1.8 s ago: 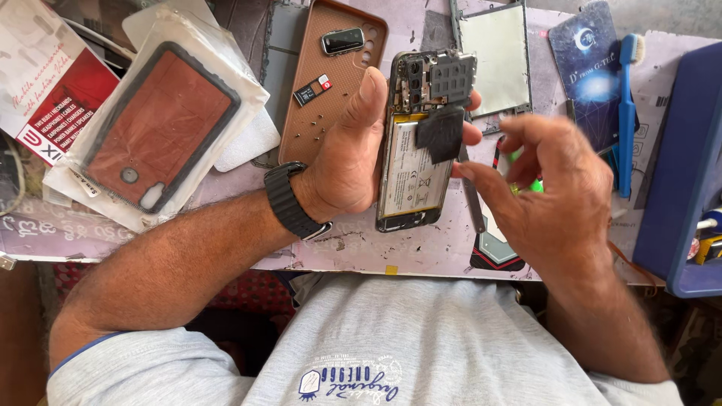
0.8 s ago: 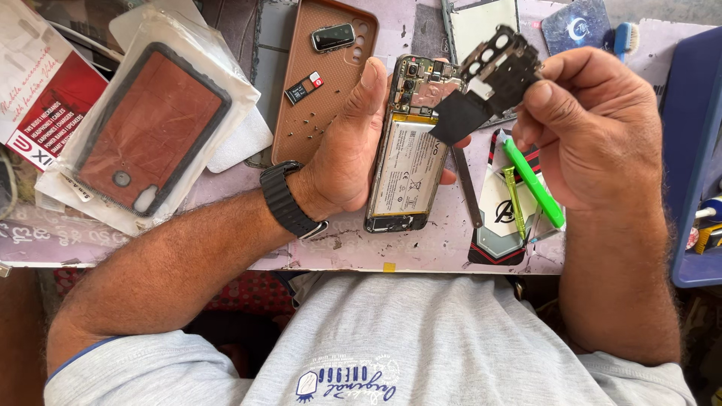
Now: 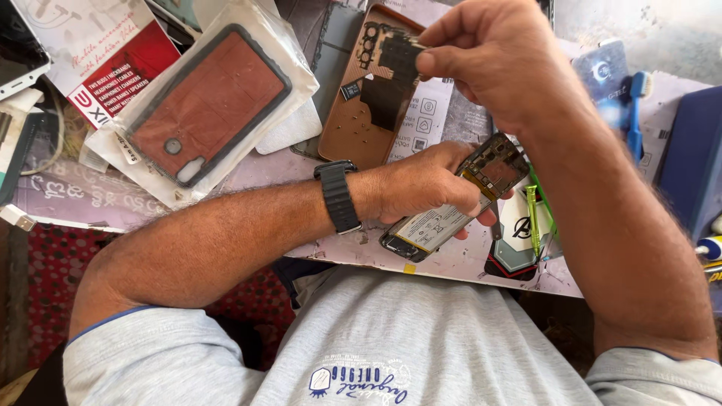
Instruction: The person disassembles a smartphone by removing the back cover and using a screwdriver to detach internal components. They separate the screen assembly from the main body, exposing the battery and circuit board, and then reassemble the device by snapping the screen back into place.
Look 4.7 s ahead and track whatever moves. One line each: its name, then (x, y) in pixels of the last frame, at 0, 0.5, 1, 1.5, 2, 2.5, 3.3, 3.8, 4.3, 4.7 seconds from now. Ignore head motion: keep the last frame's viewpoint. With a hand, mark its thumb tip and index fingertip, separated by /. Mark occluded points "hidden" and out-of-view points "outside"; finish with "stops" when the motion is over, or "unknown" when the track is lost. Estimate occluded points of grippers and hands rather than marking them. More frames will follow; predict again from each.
opened Vivo smartphone body: (456, 198) (449, 184) (446, 182) (431, 174) (425, 183) (426, 189) (405, 189) (419, 193) (435, 175) (432, 175)
black motherboard cover with graphite flap: (389, 65) (350, 100) stops
light blue phone frame with metal plate: (526, 72) (526, 72) (567, 71) (576, 198) (579, 215) (586, 223) (621, 195) (490, 207) (447, 185) (441, 187)
left hand: (474, 206)/(506, 189) (477, 164)/(496, 159) (477, 155)/(490, 149) (437, 122)/(464, 127) (429, 129)/(455, 134) (424, 131)/(454, 139) (390, 139)/(427, 138) (357, 132)/(439, 146) (371, 133)/(443, 133) (413, 143)/(449, 122)
right hand: (419, 62)/(421, 47) (515, 86)/(566, 72) (518, 114)/(573, 42) (594, 233)/(507, 170) (615, 225)/(514, 197) (612, 232)/(524, 199) (681, 224)/(571, 193) (485, 250)/(502, 180) (422, 229)/(468, 162) (444, 229)/(492, 171)

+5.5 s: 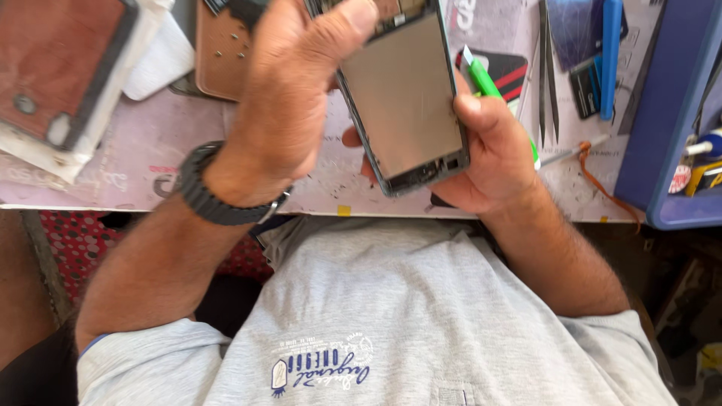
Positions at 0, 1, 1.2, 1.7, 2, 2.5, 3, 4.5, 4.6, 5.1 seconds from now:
opened Vivo smartphone body: (393, 70) (408, 61) (424, 45) (448, 51) (449, 64) (446, 53) (465, 48) (465, 58) (461, 59) (449, 59)
light blue phone frame with metal plate: (395, 74) (364, 73) (356, 71) (334, 88) (338, 89) (332, 69) (340, 39) (347, 49) (345, 49) (339, 53)
left hand: (361, 8)/(375, 35) (398, 79)/outside (378, 83)/outside (304, 100)/outside (288, 97)/outside (287, 65)/outside (298, 28)/outside (296, 46)/(343, 15) (296, 52)/(343, 6) (303, 60)/(342, 6)
right hand: (467, 96)/(386, 64) (421, 132)/(410, 51) (472, 105)/(420, 47) (520, 79)/(422, 53) (507, 87)/(414, 52) (520, 57)/(424, 38) (555, 60)/(449, 37) (573, 70)/(448, 45) (570, 72)/(444, 51) (551, 63)/(433, 48)

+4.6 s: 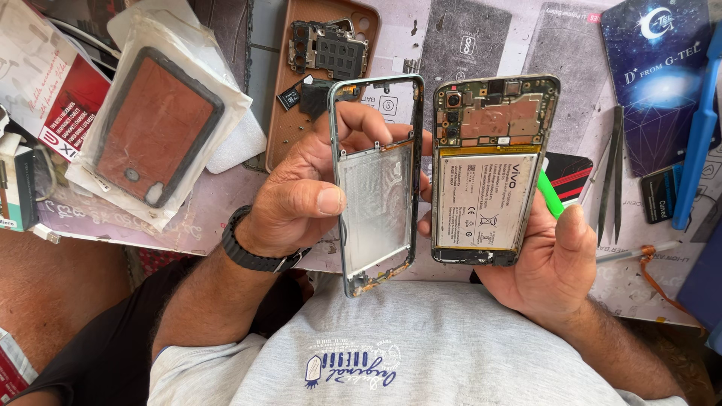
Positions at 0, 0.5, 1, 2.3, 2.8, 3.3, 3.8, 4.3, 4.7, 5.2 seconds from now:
opened Vivo smartphone body: (489, 174) (479, 167) (476, 164) (453, 160) (444, 168) (403, 168) (401, 169) (414, 162) (513, 136) (506, 133)
light blue phone frame with metal plate: (377, 185) (372, 188) (376, 185) (409, 183) (434, 176) (402, 168) (401, 169) (417, 162) (518, 138) (510, 133)
left hand: (336, 197)/(380, 143) (341, 202)/(379, 144) (347, 201)/(382, 140) (396, 192)/(387, 130) (377, 187)/(402, 115) (348, 143)/(435, 120) (310, 151)/(413, 123) (324, 153)/(420, 113) (442, 186)/(434, 88) (442, 190)/(430, 92)
right hand: (589, 208)/(475, 157) (576, 190)/(466, 150) (573, 180)/(469, 144) (557, 201)/(466, 155) (479, 242)/(459, 163) (414, 250)/(466, 162) (427, 243)/(461, 168) (435, 242)/(449, 158) (601, 230)/(503, 156) (589, 212)/(495, 161)

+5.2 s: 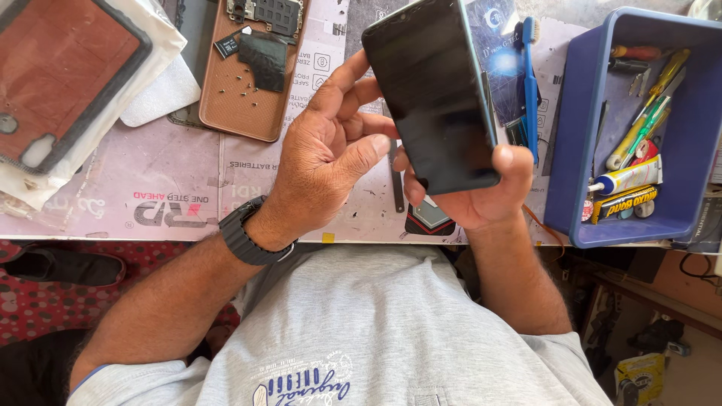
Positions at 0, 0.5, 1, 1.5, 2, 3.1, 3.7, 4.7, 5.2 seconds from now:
opened Vivo smartphone body: (432, 96) (356, 135) (364, 133) (354, 136) (357, 131) (349, 143) (350, 141) (347, 136) (353, 134)
light blue phone frame with metal plate: (435, 96) (352, 136) (364, 131) (366, 133) (393, 113) (372, 120) (368, 121) (349, 133) (410, 63)
left hand: (384, 145)/(369, 53) (355, 192)/(359, 84) (367, 178)/(356, 86) (363, 173)/(353, 92) (353, 180)/(352, 98) (361, 178)/(335, 85) (359, 178)/(334, 87) (361, 177)/(331, 91) (361, 174)/(339, 74)
right hand: (499, 156)/(423, 125) (391, 210)/(400, 134) (397, 203)/(399, 128) (399, 200)/(395, 127) (448, 180)/(416, 125) (430, 180)/(398, 132) (421, 185)/(389, 133) (386, 215)/(378, 145) (416, 130)/(443, 67)

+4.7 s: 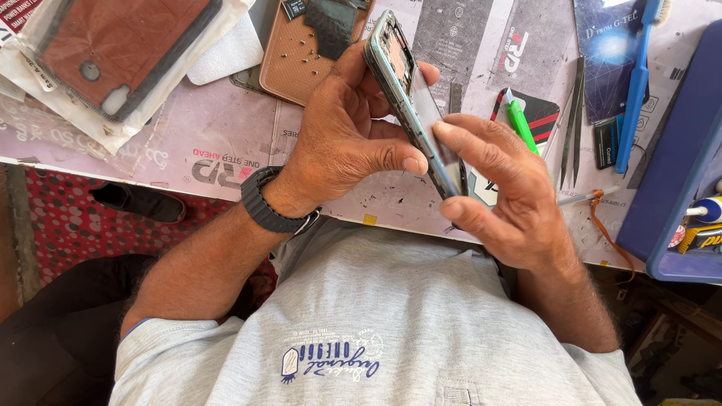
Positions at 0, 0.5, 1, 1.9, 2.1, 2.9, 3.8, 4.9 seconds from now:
opened Vivo smartphone body: (413, 118) (420, 118) (432, 137) stops
light blue phone frame with metal plate: (421, 116) (502, 44) (487, 44) stops
left hand: (420, 165)/(404, 67) (422, 162)/(415, 49) (416, 196)/(444, 63) (441, 183)/(402, 33) (442, 195)/(401, 35) (451, 195)/(402, 37) (459, 193)/(408, 32) (468, 190)/(404, 35)
right hand: (442, 210)/(445, 133) (487, 122)/(535, 53) (482, 77)/(522, 19) (449, 145)/(450, 132) (453, 143)/(453, 130) (458, 141)/(457, 126) (467, 134)/(466, 123) (474, 135)/(473, 126)

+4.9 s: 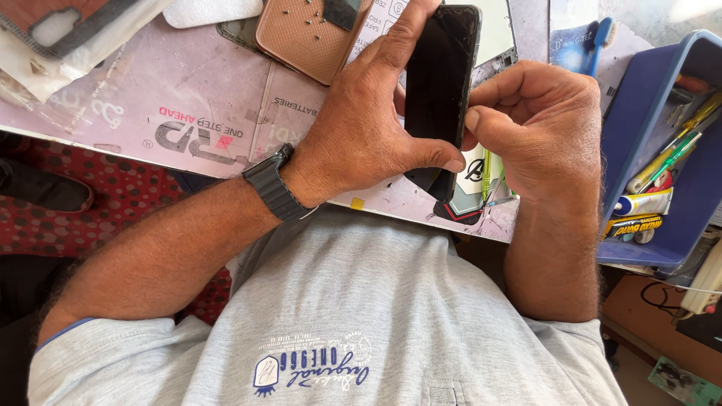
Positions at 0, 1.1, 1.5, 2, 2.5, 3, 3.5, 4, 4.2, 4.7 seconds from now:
opened Vivo smartphone body: (439, 104) (442, 104) (442, 103) (440, 103) (439, 104) (442, 87) (481, 119) (463, 81) (502, 45) (522, 46)
left hand: (466, 170)/outside (465, 175)/outside (463, 174)/outside (466, 180)/outside (467, 175)/outside (450, 153)/outside (427, 188)/(499, 33) (450, 166)/outside (455, 121)/outside (462, 118)/outside
right hand: (472, 114)/(473, 104) (476, 114)/(476, 107) (477, 113)/(477, 104) (473, 114)/(474, 104) (477, 112)/(477, 105) (470, 130)/(478, 102) (449, 178)/(520, 127) (422, 198)/(503, 120) (473, 150)/(506, 97) (508, 138)/(506, 94)

